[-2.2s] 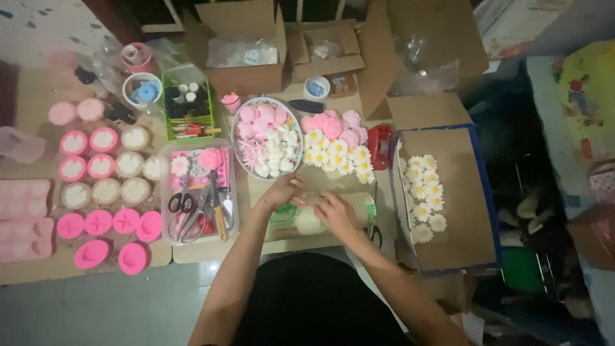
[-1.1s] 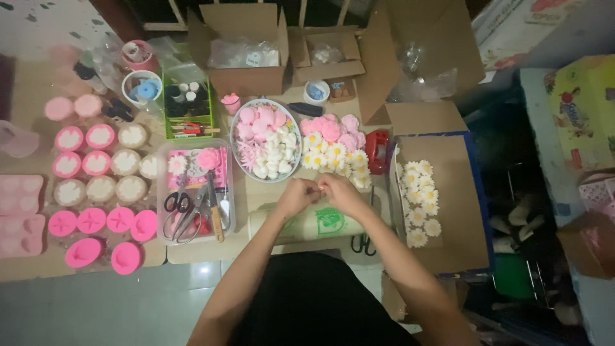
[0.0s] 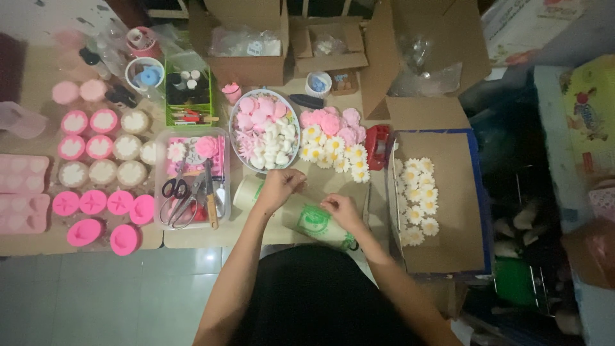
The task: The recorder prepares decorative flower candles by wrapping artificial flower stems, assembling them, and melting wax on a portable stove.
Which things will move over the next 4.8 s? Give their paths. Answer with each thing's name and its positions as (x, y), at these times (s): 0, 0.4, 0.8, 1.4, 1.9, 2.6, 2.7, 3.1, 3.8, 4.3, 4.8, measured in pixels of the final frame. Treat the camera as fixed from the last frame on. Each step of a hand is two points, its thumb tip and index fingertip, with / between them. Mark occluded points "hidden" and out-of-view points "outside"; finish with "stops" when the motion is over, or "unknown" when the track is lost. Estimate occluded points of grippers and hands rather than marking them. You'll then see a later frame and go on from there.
roll of plastic wrap with green print: (298, 213) (298, 212) (293, 198) (280, 185) (278, 196) (287, 215) (287, 214) (289, 210) (291, 207) (286, 200) (284, 198)
large black-handled scissors: (363, 227) (363, 227) (363, 227) (363, 227) (363, 227) (363, 227) (363, 227) (363, 227) (363, 227) (363, 227) (350, 230)
white daisy candle with yellow center: hidden hidden hidden (317, 122) (320, 144) (298, 188) (296, 189) (299, 191) (302, 187) stops
left hand: (304, 177)/(304, 181) (303, 179)/(303, 183) (303, 186)/(304, 189) (299, 187)/(298, 186) (298, 189)/(301, 184) (299, 174)/(302, 173) (296, 172)/(300, 171) (300, 167)/(300, 166) (293, 164)/(296, 167) (300, 182)/(301, 181) (299, 179)/(299, 181)
right hand: (322, 205)/(323, 203) (328, 205)/(326, 200) (336, 148)/(343, 136) (309, 130)/(331, 121) (320, 154)/(322, 134) (308, 179)/(297, 175) (306, 179)/(295, 177) (303, 195)/(303, 182) (302, 195)/(300, 185) (314, 189)/(320, 181) (349, 241)/(359, 228)

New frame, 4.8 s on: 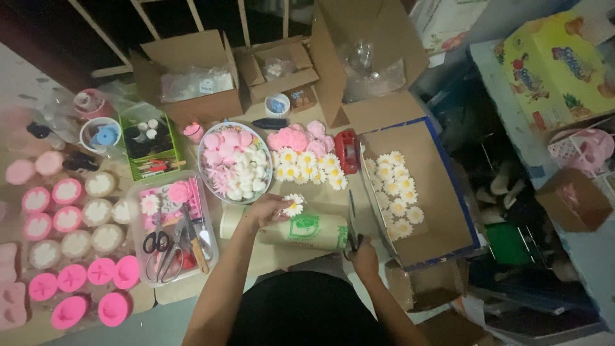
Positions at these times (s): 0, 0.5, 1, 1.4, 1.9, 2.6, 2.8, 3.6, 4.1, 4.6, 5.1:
large black-handled scissors: (354, 235) (364, 261) (326, 251) (332, 247) (331, 247) (333, 239) (328, 245) (302, 242) (354, 237) (336, 253) (336, 253)
white daisy candle with yellow center: (293, 205) (290, 202) (290, 203) (291, 202) (291, 201) (292, 199) (290, 197) (294, 196) (279, 172) (290, 179) (294, 184)
left hand: (291, 201)/(292, 203) (291, 200)/(288, 200) (289, 199)/(290, 200) (291, 201)/(291, 200) (289, 197)/(291, 197) (289, 199)/(292, 196) (288, 197)/(293, 195) (294, 196)/(298, 188) (274, 175)/(280, 171) (280, 180)/(288, 176) (281, 182)/(292, 180)
right hand: (355, 247)/(361, 232) (362, 276)/(382, 286) (344, 245)/(324, 274) (342, 245)/(333, 265) (348, 242)/(335, 269) (333, 262)/(349, 236) (338, 261)/(348, 248) (316, 255)/(323, 249) (350, 246)/(356, 251) (333, 196)/(328, 195) (316, 201)/(321, 203)

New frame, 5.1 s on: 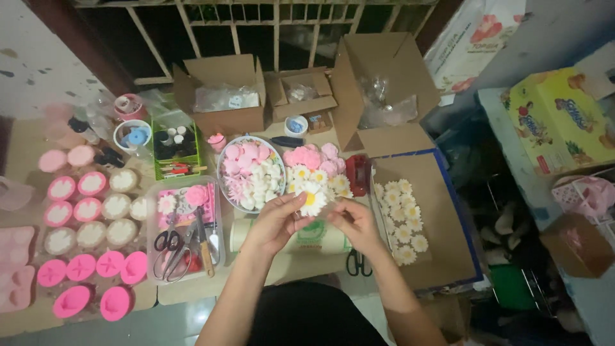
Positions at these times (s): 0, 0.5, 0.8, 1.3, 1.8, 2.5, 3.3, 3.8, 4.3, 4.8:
white daisy candle with yellow center: (311, 199) (332, 218) (336, 226) (328, 235) (310, 220) (302, 198) (298, 196) (307, 187) (308, 191) (314, 196)
left hand: (301, 195)/(310, 195) (327, 215)/(333, 211) (330, 223)/(334, 221) (322, 232)/(328, 229) (294, 194)/(321, 218) (300, 203)/(296, 194) (295, 200)/(293, 192) (304, 190)/(301, 181) (305, 192)/(302, 185) (313, 201)/(311, 192)
right hand: (330, 217)/(334, 219) (337, 217)/(338, 201) (340, 221)/(346, 213) (330, 223)/(325, 205) (329, 214)/(318, 204) (315, 208)/(326, 205) (318, 202)/(324, 203) (325, 178)/(325, 174) (309, 190)/(310, 182) (332, 193)/(327, 183)

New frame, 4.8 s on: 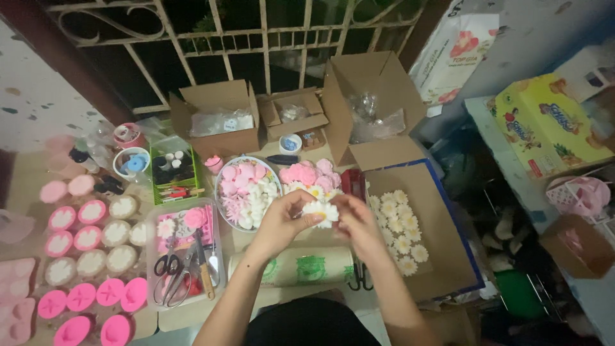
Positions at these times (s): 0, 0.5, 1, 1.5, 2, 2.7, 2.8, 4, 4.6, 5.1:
white daisy candle with yellow center: (321, 212) (318, 200) (312, 207) (317, 210) (313, 231) (349, 214) (356, 214) (380, 227) (373, 217) (375, 234)
left hand: (320, 217)/(318, 208) (319, 208)/(298, 179) (315, 214)/(302, 187) (320, 215)/(311, 191) (313, 232)/(317, 192) (352, 218)/(359, 207) (351, 211)/(358, 202) (384, 226)/(390, 214) (379, 221)/(383, 211) (370, 235)/(367, 230)
right hand: (339, 209)/(333, 199) (323, 211)/(323, 202) (327, 199)/(334, 197) (328, 193)/(328, 194) (319, 225)/(305, 219) (349, 229)/(343, 221) (368, 230)/(366, 224) (390, 228)/(384, 224) (379, 221)/(374, 225) (382, 238)/(378, 233)

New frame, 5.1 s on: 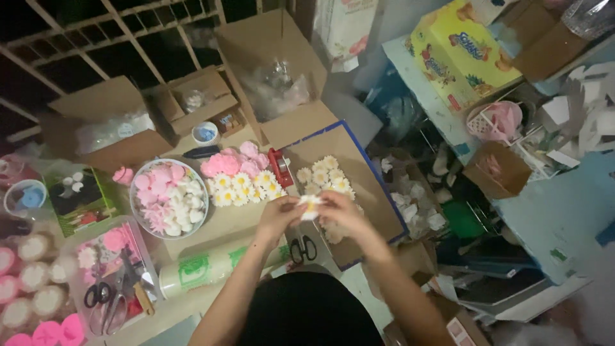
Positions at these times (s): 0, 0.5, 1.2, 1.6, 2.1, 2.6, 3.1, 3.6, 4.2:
roll of plastic wrap with green print: (225, 264) (225, 264) (225, 264) (257, 254) (243, 260) (237, 256) (237, 255) (234, 254) (238, 263)
white daisy candle with yellow center: (309, 207) (361, 211) (375, 217) (383, 221) stops
left hand: (304, 209)/(303, 204) (247, 244)/(250, 239) (246, 293)/(256, 297) (258, 256)/(253, 252) (270, 240)/(264, 235) (264, 230)/(262, 227) (261, 229)/(262, 222) (259, 226)/(260, 226) (259, 231)/(257, 229)
right hand: (317, 210)/(314, 204) (363, 211)/(363, 211) (330, 197)/(330, 198) (301, 229)/(298, 230) (292, 232)/(290, 230) (287, 230)/(292, 226) (275, 226)/(275, 224) (281, 224)/(280, 220) (284, 226)/(283, 226)

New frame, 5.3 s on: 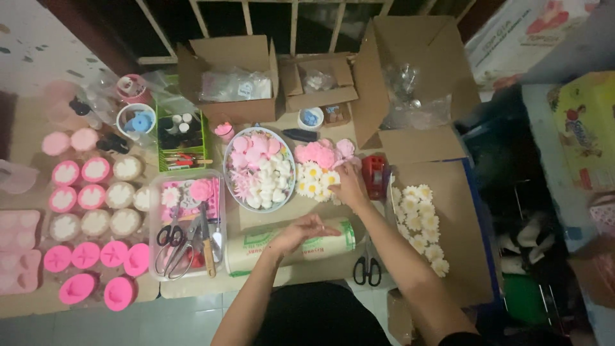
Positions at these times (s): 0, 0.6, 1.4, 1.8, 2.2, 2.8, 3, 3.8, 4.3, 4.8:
white daisy candle with yellow center: (331, 179) (325, 195) (319, 222) stops
left hand: (323, 228)/(320, 230) (324, 225)/(323, 226) (314, 207)/(312, 208) (311, 205)/(312, 204) (318, 216)/(320, 213) (321, 231)/(317, 218) (318, 226)/(312, 220) (318, 226)/(320, 217) stops
right hand: (330, 188)/(334, 168) (328, 201)/(327, 190) (329, 218)/(318, 211) (322, 233)/(320, 212) (321, 235)/(320, 212) (321, 234)/(320, 221) (319, 233)/(322, 217) (331, 209)/(333, 207) (325, 212)/(321, 208) (342, 212)/(345, 212)

